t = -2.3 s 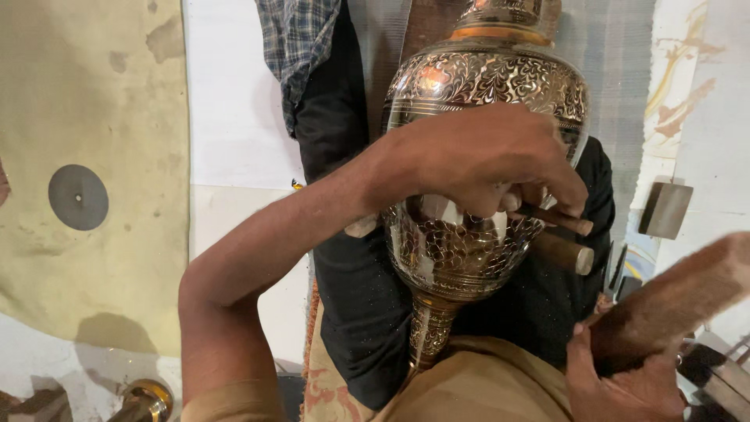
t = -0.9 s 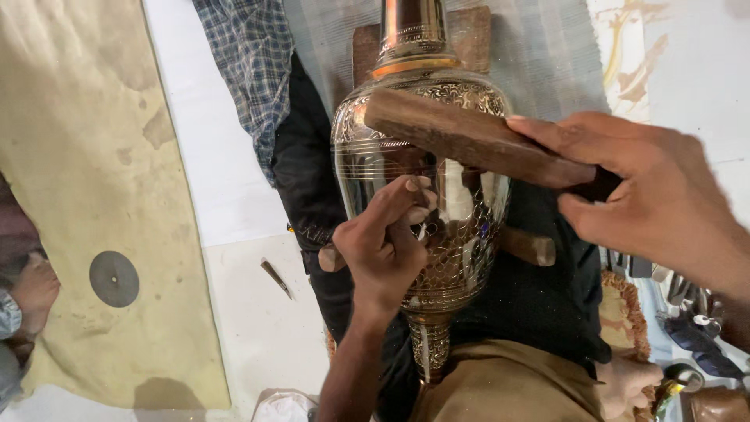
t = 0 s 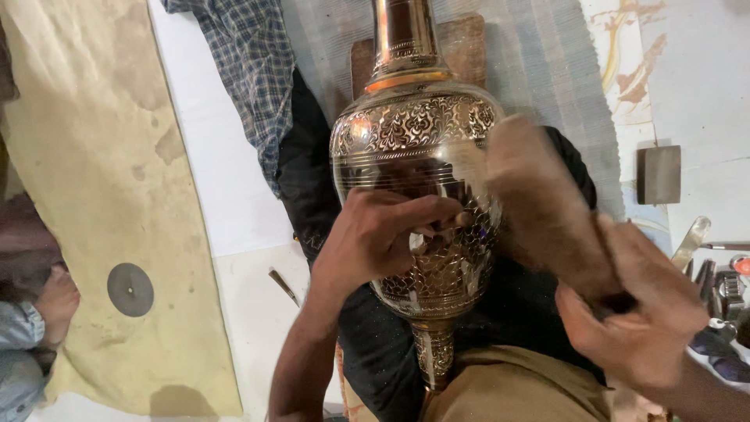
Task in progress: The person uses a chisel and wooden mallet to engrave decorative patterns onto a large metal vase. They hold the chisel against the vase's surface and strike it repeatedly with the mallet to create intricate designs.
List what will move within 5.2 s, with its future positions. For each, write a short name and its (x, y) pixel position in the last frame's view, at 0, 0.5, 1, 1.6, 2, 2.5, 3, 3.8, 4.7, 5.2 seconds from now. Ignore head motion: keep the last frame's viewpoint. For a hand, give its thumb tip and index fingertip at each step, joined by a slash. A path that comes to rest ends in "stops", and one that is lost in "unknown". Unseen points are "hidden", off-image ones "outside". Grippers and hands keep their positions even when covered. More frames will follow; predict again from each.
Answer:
wooden mallet stick: (560, 225) (561, 296) (601, 288) (654, 202) (482, 171) (454, 166) (570, 228) (525, 128) (416, 178) (487, 150)
small metal chisel: (449, 222) (485, 199) (490, 234) (475, 205) (414, 211) (402, 209) (462, 207) (414, 191) (382, 219) (412, 209)
left hand: (400, 227)/(446, 210) (441, 207)/(495, 189) (465, 219)/(506, 221) (436, 211)/(481, 192) (395, 225)/(400, 186) (393, 226)/(393, 189) (430, 215)/(471, 190) (407, 211)/(410, 177) (382, 230)/(373, 209) (399, 223)/(407, 190)
right hand: (567, 277)/(573, 208) (548, 346)/(577, 286) (571, 336)/(617, 295) (609, 288)/(631, 210) (556, 212)/(478, 113) (532, 206)/(423, 132) (580, 286)/(592, 216) (573, 196)/(515, 114) (482, 211)/(345, 159) (556, 213)/(488, 110)

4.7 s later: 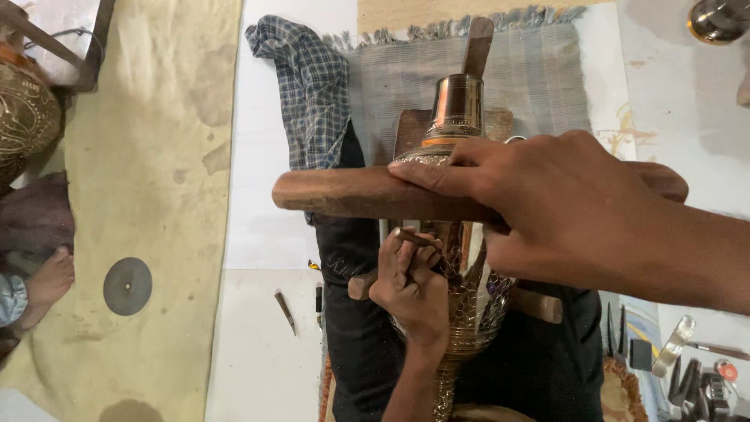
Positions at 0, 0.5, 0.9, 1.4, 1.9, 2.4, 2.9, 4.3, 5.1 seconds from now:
wooden mallet stick: (475, 193) (530, 184) (598, 275) (578, 348) (545, 272) (525, 237) (483, 191) (577, 296) (558, 301)
small metal chisel: (418, 239) (451, 232) (476, 247) (484, 261) (455, 233) (441, 246) (418, 237) (475, 257) (421, 231)
left hand: (416, 249)/(413, 228) (435, 244)/(451, 213) (441, 252)/(483, 233) (454, 258)/(496, 247) (427, 240)/(456, 213) (433, 247)/(449, 230) (411, 250)/(414, 224) (439, 262)/(478, 243) (428, 244)/(429, 229)
right hand: (525, 226)/(417, 171) (579, 241)/(537, 152) (598, 340)/(615, 276) (567, 390)/(595, 336) (551, 337)/(567, 271) (587, 280)/(559, 203) (548, 235)/(447, 175) (600, 360)/(601, 289) (569, 363)/(588, 304)

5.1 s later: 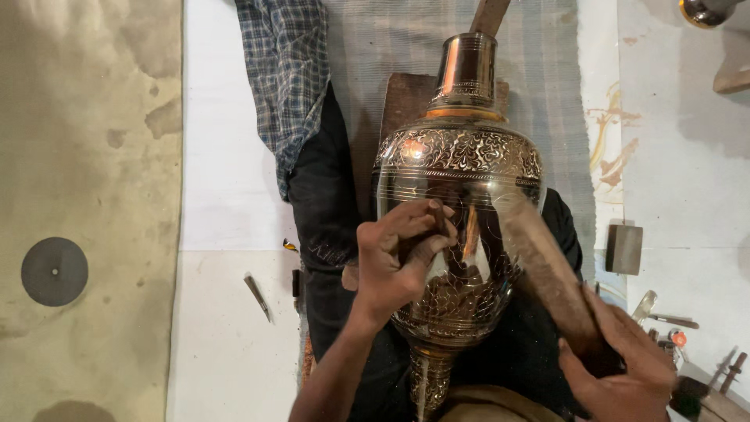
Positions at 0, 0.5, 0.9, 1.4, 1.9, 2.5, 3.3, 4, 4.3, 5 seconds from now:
wooden mallet stick: (557, 287) (549, 194) (479, 180) (546, 184) (527, 202) (569, 193) (574, 305) (565, 288) (521, 242) (509, 202)
small metal chisel: (442, 222) (444, 226) (427, 233) (417, 239) (437, 240) (461, 242) (495, 256) (425, 233) (429, 234) hidden
left hand: (447, 235)/(453, 220) (429, 227)/(447, 210) (414, 241)/(424, 216) (425, 241)/(416, 232) (420, 247)/(422, 233) (437, 239)/(458, 225) (456, 258)/(514, 248) (432, 242)/(430, 219) (417, 243)/(420, 217) (419, 253)/(418, 226)
right hand: (565, 346)/(587, 291) (585, 251)/(565, 172) (592, 233)/(489, 168) (559, 222)/(464, 160) (550, 241)/(441, 193) (594, 268)/(583, 167) (585, 360)/(603, 305) (552, 346)/(580, 288) (544, 298)/(552, 228) (569, 239)/(447, 183)

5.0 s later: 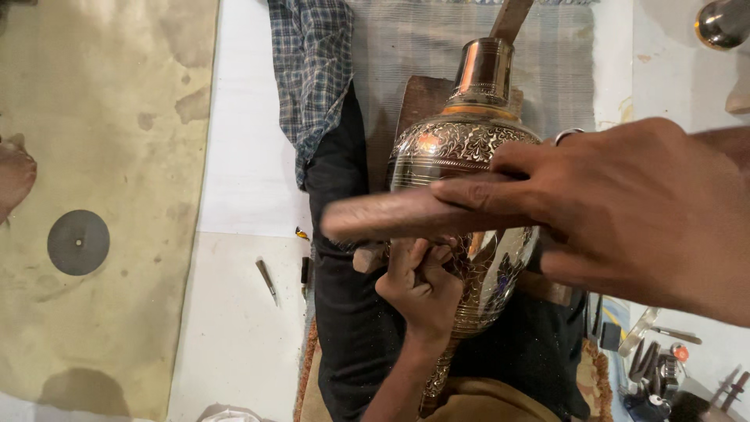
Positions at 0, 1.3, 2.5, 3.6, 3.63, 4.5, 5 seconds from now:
wooden mallet stick: (516, 199) (632, 364) (583, 236) (589, 247) (575, 254) (594, 349) (611, 351)
small metal chisel: hidden (525, 285) (458, 244) (517, 260) (514, 260) (526, 275) (523, 279)
left hand: (426, 248)/(427, 221) (498, 265)/(540, 275) (447, 240)/(453, 225) (466, 256)/(518, 251) (469, 257)/(523, 253) (492, 260)/(539, 268) (487, 251)/(537, 267)
right hand: (571, 237)/(458, 179) (549, 381)/(569, 375) (560, 340)/(568, 312) (575, 329)/(589, 305) (576, 333)/(594, 312) (528, 365)/(544, 363) (530, 361)/(546, 363)

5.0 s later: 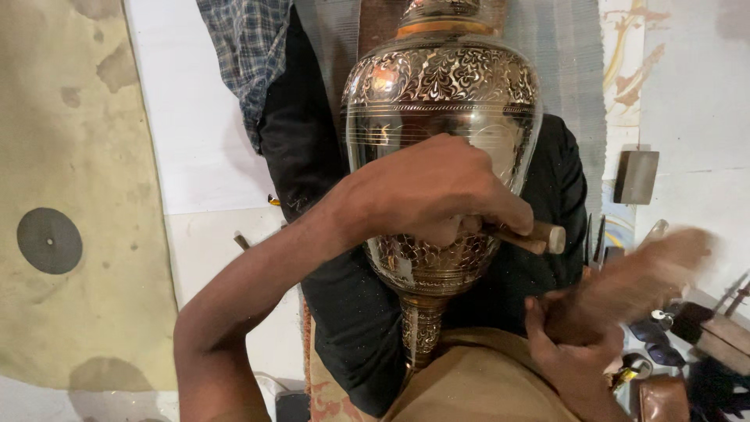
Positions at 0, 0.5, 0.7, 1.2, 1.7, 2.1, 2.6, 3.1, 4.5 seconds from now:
wooden mallet stick: (623, 287) (587, 181) (541, 163) (402, 186) (453, 189) (529, 200) (524, 269) (556, 245) (511, 198)
small metal chisel: (513, 239) (492, 206) (444, 201) (460, 203) (474, 204) (486, 206) (487, 242) (510, 193) (460, 204)
left hand: (470, 208)/(529, 225) (431, 220)/(480, 191) (423, 203)/(441, 175) (411, 220)/(415, 199) (427, 208)/(456, 189) (434, 212)/(500, 195) (434, 216)/(510, 231) (482, 205)/(525, 182) (432, 216)/(478, 180)
right hand: (533, 303)/(550, 304) (576, 278)/(585, 242) (581, 265)/(590, 229) (581, 240)/(554, 179) (594, 249)/(584, 206) (564, 280)/(579, 245) (518, 304)/(532, 293) (502, 300)/(521, 287) (577, 265)/(581, 228)

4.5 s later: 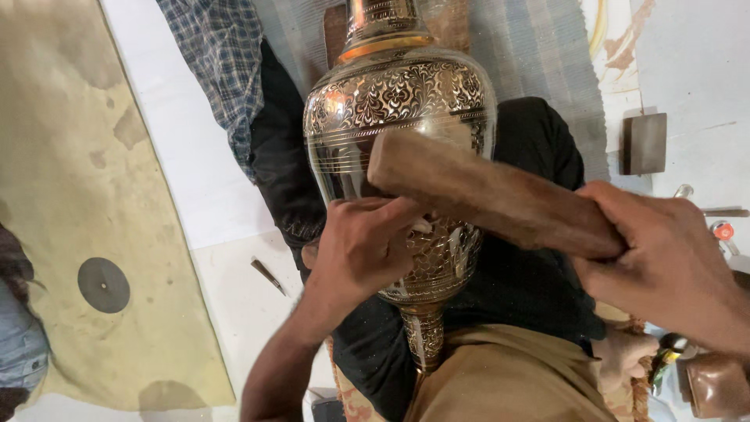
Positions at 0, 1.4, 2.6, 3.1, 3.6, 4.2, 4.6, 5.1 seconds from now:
wooden mallet stick: (498, 197) (369, 205) (543, 245) (621, 251) (479, 169) (372, 191) (361, 223) (339, 156)
small metal chisel: (420, 223) hidden (453, 199) (466, 220) (425, 202) (383, 242) hidden hidden
left hand: (397, 237)/(432, 198) (381, 232)/(398, 219) (409, 213)/(466, 184) (426, 224)/(478, 204) (394, 214)/(426, 186) (378, 230)/(359, 209) (386, 244)/(378, 228) (387, 218)/(401, 194)
right hand: (576, 262)/(577, 221) (555, 236)/(534, 186) (522, 311)/(535, 286) (541, 290)/(562, 278) (574, 243)/(578, 213) (546, 226)/(520, 173) (507, 233)/(468, 156) (554, 214)/(534, 156)

